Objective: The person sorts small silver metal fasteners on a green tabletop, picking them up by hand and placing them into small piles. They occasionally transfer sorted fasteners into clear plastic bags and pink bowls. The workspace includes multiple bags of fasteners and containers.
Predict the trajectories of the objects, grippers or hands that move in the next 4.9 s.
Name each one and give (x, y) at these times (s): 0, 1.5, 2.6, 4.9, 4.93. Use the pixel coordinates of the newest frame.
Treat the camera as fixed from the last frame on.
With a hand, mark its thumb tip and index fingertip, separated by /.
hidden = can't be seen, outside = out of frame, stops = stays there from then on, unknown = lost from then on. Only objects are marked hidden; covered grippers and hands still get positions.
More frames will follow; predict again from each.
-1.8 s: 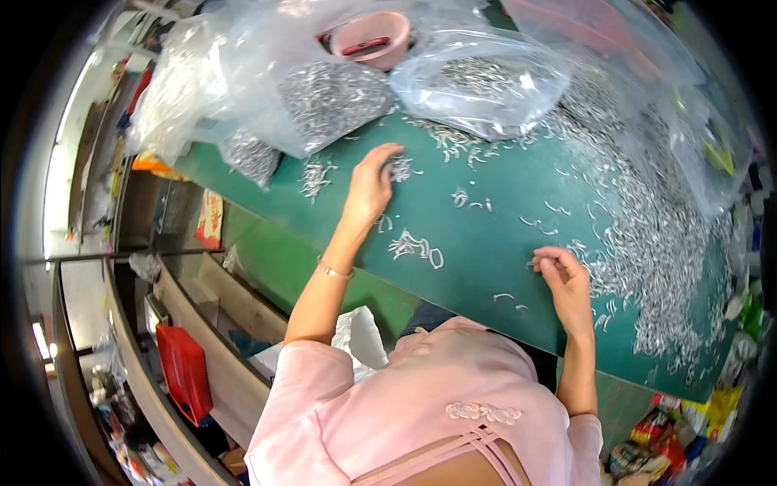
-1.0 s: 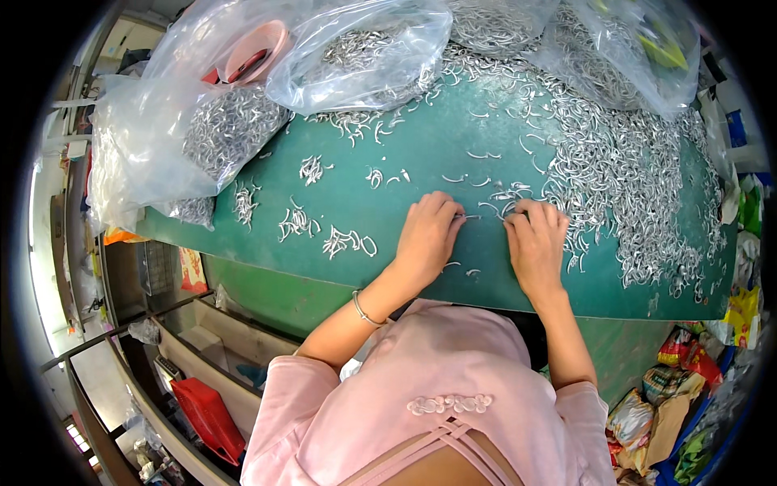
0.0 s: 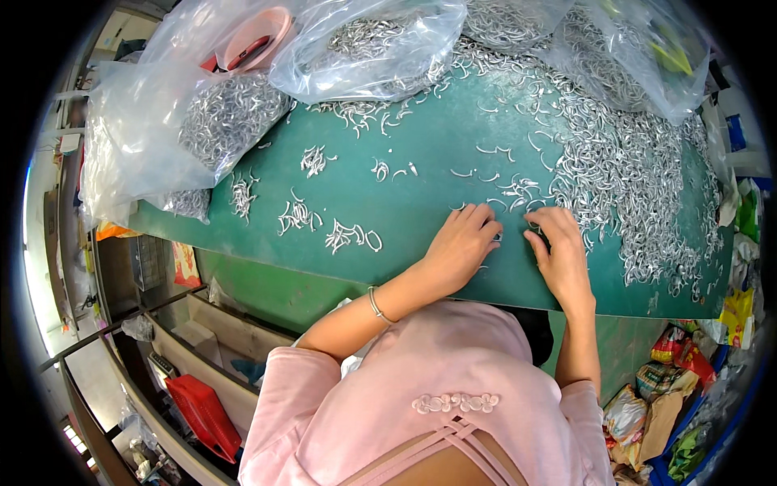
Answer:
left hand: (492, 249)/(497, 230) (447, 223)/(448, 205) (444, 229)/(457, 224) (403, 206)/(398, 194) (398, 208)/(394, 196)
right hand: (533, 233)/(534, 220) (509, 220)/(506, 214) (494, 189)/(496, 178) (443, 192)/(443, 184) (441, 195)/(440, 188)

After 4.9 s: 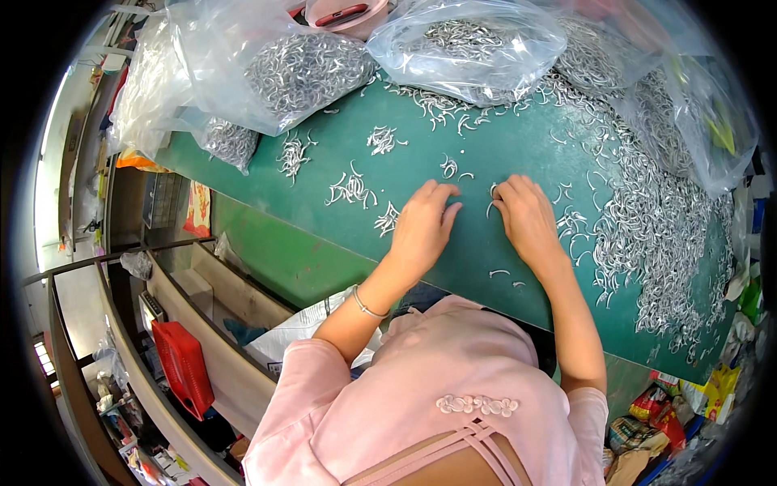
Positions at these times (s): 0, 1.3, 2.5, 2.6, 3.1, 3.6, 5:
handful of silver fasteners: hidden hidden (485, 230) (481, 232) (461, 233) (483, 239) (486, 249)
curved silver fastener: hidden hidden (544, 178) (543, 175) (472, 162) stops
left hand: (455, 208)/(454, 195) (465, 239)/(460, 227) (487, 206)/(508, 206) (483, 207)/(503, 206) (465, 219)/(482, 206) (487, 216)/(504, 208) (483, 211)/(510, 220)
right hand: (496, 206)/(497, 199) (490, 200)/(491, 185) (552, 187)/(552, 175) (546, 186)/(546, 175) (525, 190)/(524, 174) (551, 206)/(554, 202) (564, 259)/(571, 243)

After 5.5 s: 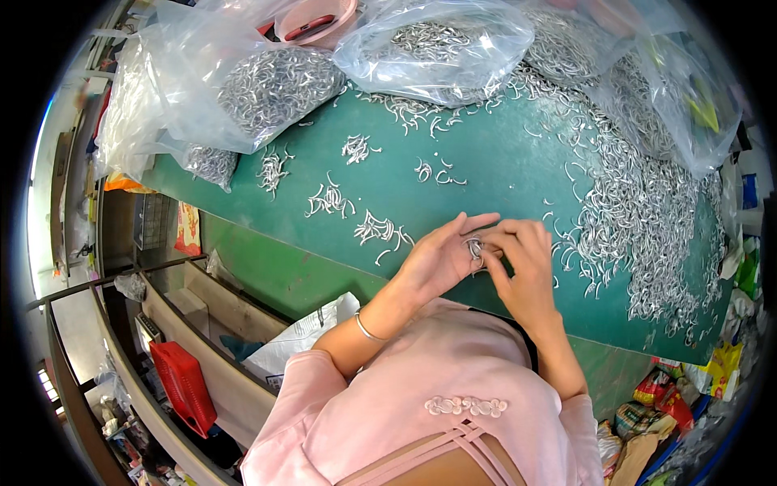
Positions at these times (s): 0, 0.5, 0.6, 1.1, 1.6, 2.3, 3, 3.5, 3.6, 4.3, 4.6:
handful of silver fasteners: (474, 249) (461, 251) (457, 258) (447, 263) hidden hidden hidden hidden hidden hidden hidden
left hand: (459, 213)/(496, 218) (461, 230)/(482, 223) (458, 240)/(476, 229) (451, 245)/(470, 240) (483, 276)/(478, 262) (488, 274)/(485, 258) (459, 253)/(461, 245) (461, 260)/(462, 254) (462, 263)/(463, 256) (463, 281)/(464, 276) (466, 265)/(480, 260)
right hand: (486, 254)/(488, 241) (486, 239)/(487, 236) (486, 228)/(486, 226) (525, 219)/(529, 195) (552, 251)/(559, 242) (541, 245)/(546, 235) (489, 260)/(493, 251) (494, 259)/(499, 250) (494, 260)/(500, 251) (479, 237)/(476, 223) (573, 218)/(595, 199)

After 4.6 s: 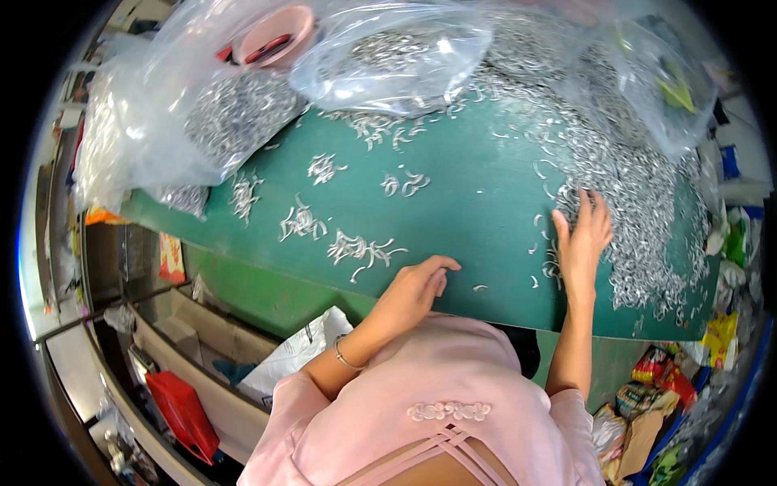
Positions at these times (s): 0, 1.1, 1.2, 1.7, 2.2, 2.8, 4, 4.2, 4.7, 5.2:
handful of silver fasteners: hidden hidden hidden (458, 231) (447, 223) hidden (446, 240) (448, 233) (452, 241) (444, 250)
left hand: (442, 274)/(456, 268) (477, 220)/(481, 204) (478, 217)/(481, 204) (463, 220)/(475, 206) (453, 223)/(460, 203) (411, 192)/(420, 176) (450, 223)/(465, 213) (453, 225)/(463, 211) (453, 223)/(468, 214) (450, 228)/(466, 221)
right hand: (548, 216)/(569, 194) (509, 228)/(514, 212) (521, 230)/(524, 219) (511, 225)/(512, 217) (516, 223)/(514, 219) (527, 204)/(527, 195) (499, 204)/(507, 201) (490, 211)/(500, 202) (483, 222)/(490, 218) (506, 193)/(514, 190)

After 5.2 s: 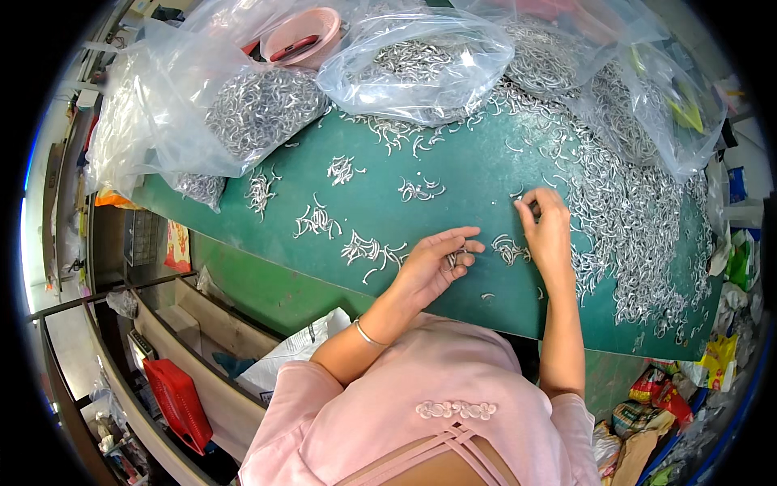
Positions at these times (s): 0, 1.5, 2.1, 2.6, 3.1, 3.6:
handful of silver fasteners: (454, 258) hidden (459, 263) (463, 264) stops
small cluster of silver fasteners: (507, 249) (507, 248) (536, 249) (536, 249) hidden hidden
left hand: (461, 237)/(477, 231) (397, 194)/(394, 191) (485, 262)/(489, 263) (486, 264)/(489, 260) stops
right hand: (517, 206)/(525, 203) (517, 262)/(526, 244) (555, 248)/(559, 239) (556, 251)/(555, 240) (542, 250)/(541, 240) (548, 237)/(548, 228)

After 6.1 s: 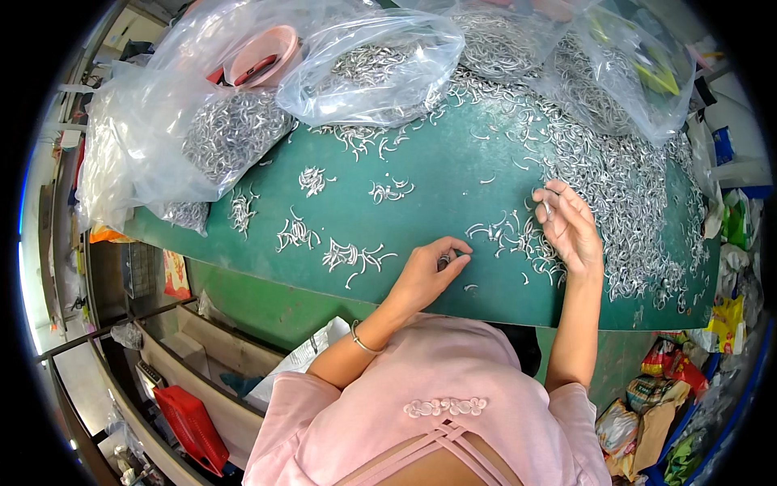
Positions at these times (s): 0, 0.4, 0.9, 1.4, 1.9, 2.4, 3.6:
left hand: (465, 260)/(466, 252) (465, 257)/(469, 253) (471, 254)/(483, 255) (472, 254)/(487, 253) (463, 250)/(475, 247) stops
right hand: (553, 190)/(546, 188) (532, 207)/(537, 205) (554, 210)/(553, 214) (528, 224)/(528, 237) (525, 225)/(531, 224) (518, 241)/(523, 241) (531, 234)/(529, 237)

